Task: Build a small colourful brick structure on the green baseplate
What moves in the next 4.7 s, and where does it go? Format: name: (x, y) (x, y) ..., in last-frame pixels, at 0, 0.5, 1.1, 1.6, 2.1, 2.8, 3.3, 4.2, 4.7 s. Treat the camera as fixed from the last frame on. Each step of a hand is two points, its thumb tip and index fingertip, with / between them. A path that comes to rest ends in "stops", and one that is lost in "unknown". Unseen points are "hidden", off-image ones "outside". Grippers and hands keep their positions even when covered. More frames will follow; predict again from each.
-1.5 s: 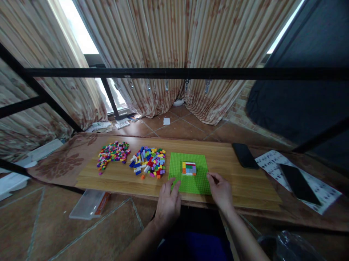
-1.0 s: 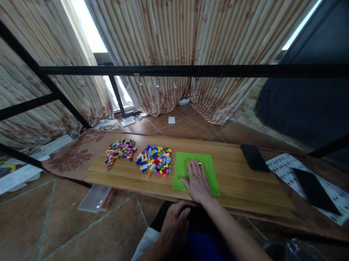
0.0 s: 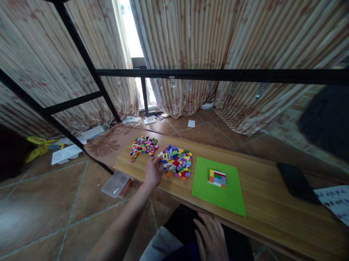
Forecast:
left hand: (162, 163)/(164, 159) (168, 160)/(168, 159) (170, 157)/(168, 158) (170, 155)/(168, 156) (170, 165)/(169, 166) (160, 156)/(160, 155) (166, 158)/(168, 156) (173, 160)/(172, 161) (207, 189)/(209, 197)
right hand: (199, 232)/(194, 222) (200, 238)/(191, 231) (201, 235)/(192, 229) (201, 234)/(192, 230) (201, 236)/(192, 229) (199, 235)/(192, 230) (199, 236)/(192, 230) (200, 234)/(192, 229) (219, 205)/(218, 193)

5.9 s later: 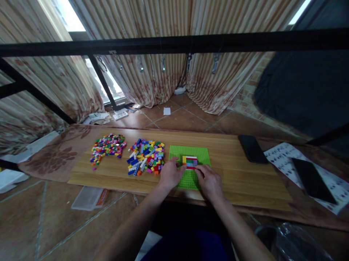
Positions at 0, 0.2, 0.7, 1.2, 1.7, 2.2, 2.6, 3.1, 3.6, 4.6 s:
left hand: (184, 166)/(179, 159) (186, 165)/(178, 159) (185, 165)/(179, 160) (183, 165)/(180, 161) (172, 184)/(175, 179) (156, 179)/(159, 173) (159, 173)/(159, 166) (157, 176)/(158, 166) (153, 174)/(155, 164) (157, 177)/(158, 165)
right hand: (197, 170)/(194, 169) (196, 170)/(194, 169) (196, 164)/(196, 164) (199, 163)/(197, 163) (178, 175)/(184, 159) (213, 163)/(215, 154) (216, 190)/(217, 180) (192, 188)/(189, 179) (163, 171)/(159, 166) (159, 145)/(155, 145)

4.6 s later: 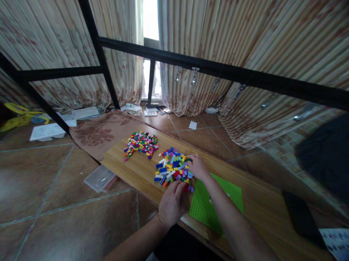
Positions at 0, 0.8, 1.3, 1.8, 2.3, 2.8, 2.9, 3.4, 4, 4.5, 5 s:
lime green brick: hidden hidden hidden hidden hidden hidden hidden (185, 191) (183, 204) (184, 211) (186, 213)
small grey-blue brick: hidden hidden hidden hidden hidden hidden hidden hidden (189, 207) (191, 215) (192, 215)
small red brick: hidden hidden hidden hidden hidden hidden hidden hidden (180, 210) (181, 217) (183, 220)
left hand: (182, 196)/(188, 184) (182, 196)/(187, 184) (183, 196)/(188, 185) (184, 195)/(188, 185) (182, 195)/(187, 185) (183, 194)/(189, 185) (181, 192)/(186, 184) (192, 201)/(190, 195) (197, 215)/(190, 206) (199, 224)/(190, 214) (201, 226)/(192, 220)
right hand: (190, 161)/(185, 158) (187, 156)/(185, 155) (186, 159)/(183, 160) (177, 161)/(174, 159) (176, 163)/(174, 161) (179, 160)/(175, 155) (183, 163)/(178, 159) (199, 192)/(192, 195) (194, 206)/(189, 209) (198, 214)/(192, 219) (199, 215)/(191, 216)

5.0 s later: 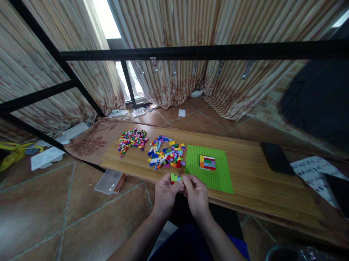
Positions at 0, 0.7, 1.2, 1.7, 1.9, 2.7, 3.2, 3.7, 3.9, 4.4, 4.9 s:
lime green brick: (174, 178) (173, 178) (172, 171) (160, 155) (158, 154) (170, 162) (175, 170) (182, 179) (183, 180) (179, 178) hidden
yellow and green brick piece: hidden (183, 179) (183, 176) (175, 163) (171, 164) hidden hidden hidden (195, 186) stops
small grey-blue brick: (179, 178) (178, 178) (176, 171) (165, 156) (163, 156) hidden hidden (191, 176) (191, 177) (190, 178) (191, 181)
small red brick: (172, 183) (173, 184) hidden hidden hidden hidden hidden hidden hidden (176, 182) (180, 183)
left hand: (185, 182)/(180, 181) (185, 182)/(180, 180) (180, 176)/(178, 171) (167, 156)/(167, 156) (163, 154)/(165, 157) (174, 164)/(172, 163) (183, 171)/(181, 169) (187, 176)/(187, 178) (184, 174)/(187, 176) (177, 171)/(182, 172) (183, 176)/(185, 174)
right hand: (184, 176)/(180, 180) (185, 177)/(182, 180) (185, 166)/(180, 169) (170, 154)/(170, 154) (165, 153)/(164, 157) (176, 161)/(174, 164) (182, 170)/(179, 172) (193, 173)/(190, 177) (193, 172)/(189, 175) (192, 174)/(188, 172) (182, 178)/(181, 180)

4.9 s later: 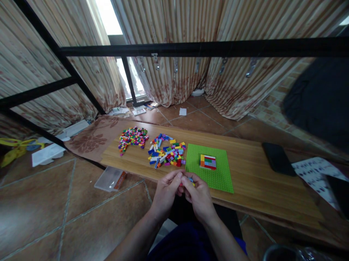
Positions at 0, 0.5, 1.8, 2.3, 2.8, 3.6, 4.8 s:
yellow and green brick piece: (194, 184) hidden (187, 177) hidden hidden hidden hidden
small grey-blue brick: (191, 180) (195, 181) (187, 171) hidden hidden hidden hidden
left hand: (183, 174)/(185, 172) (181, 175)/(185, 177) (165, 167)/(164, 164) (164, 137)/(164, 139) (160, 139)/(162, 138) (158, 143)/(162, 148) (172, 183)/(175, 187)
right hand: (182, 176)/(181, 179) (186, 175)/(183, 179) (187, 165)/(183, 166) (164, 138)/(163, 136) (170, 135)/(166, 136) (164, 145)/(161, 141) (178, 189)/(176, 186)

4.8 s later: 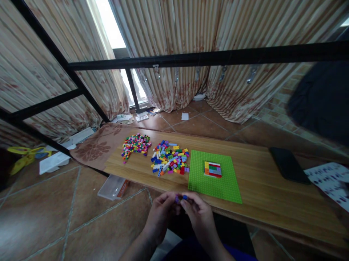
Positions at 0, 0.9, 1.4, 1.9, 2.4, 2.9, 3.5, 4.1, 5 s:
small blue brick: (185, 197) hidden hidden (173, 159) (175, 165) (176, 170) (178, 175) hidden hidden
small purple brick: (177, 199) hidden hidden (166, 157) (171, 164) (172, 168) (177, 177) (174, 161) hidden
left hand: (177, 194)/(180, 197) (162, 156)/(163, 152) (162, 149)/(161, 147) (169, 161)/(170, 156) (175, 168)/(175, 166) (178, 171)/(177, 171) (183, 179)/(181, 174) (177, 162)/(175, 163) (167, 149)/(168, 150)
right hand: (183, 200)/(180, 196) (172, 158)/(169, 153) (176, 162)/(173, 160) (174, 161)/(172, 155) (175, 172)/(176, 164) (179, 174)/(179, 172) (179, 174)/(179, 176) (176, 159)/(175, 162) (173, 150)/(170, 150)

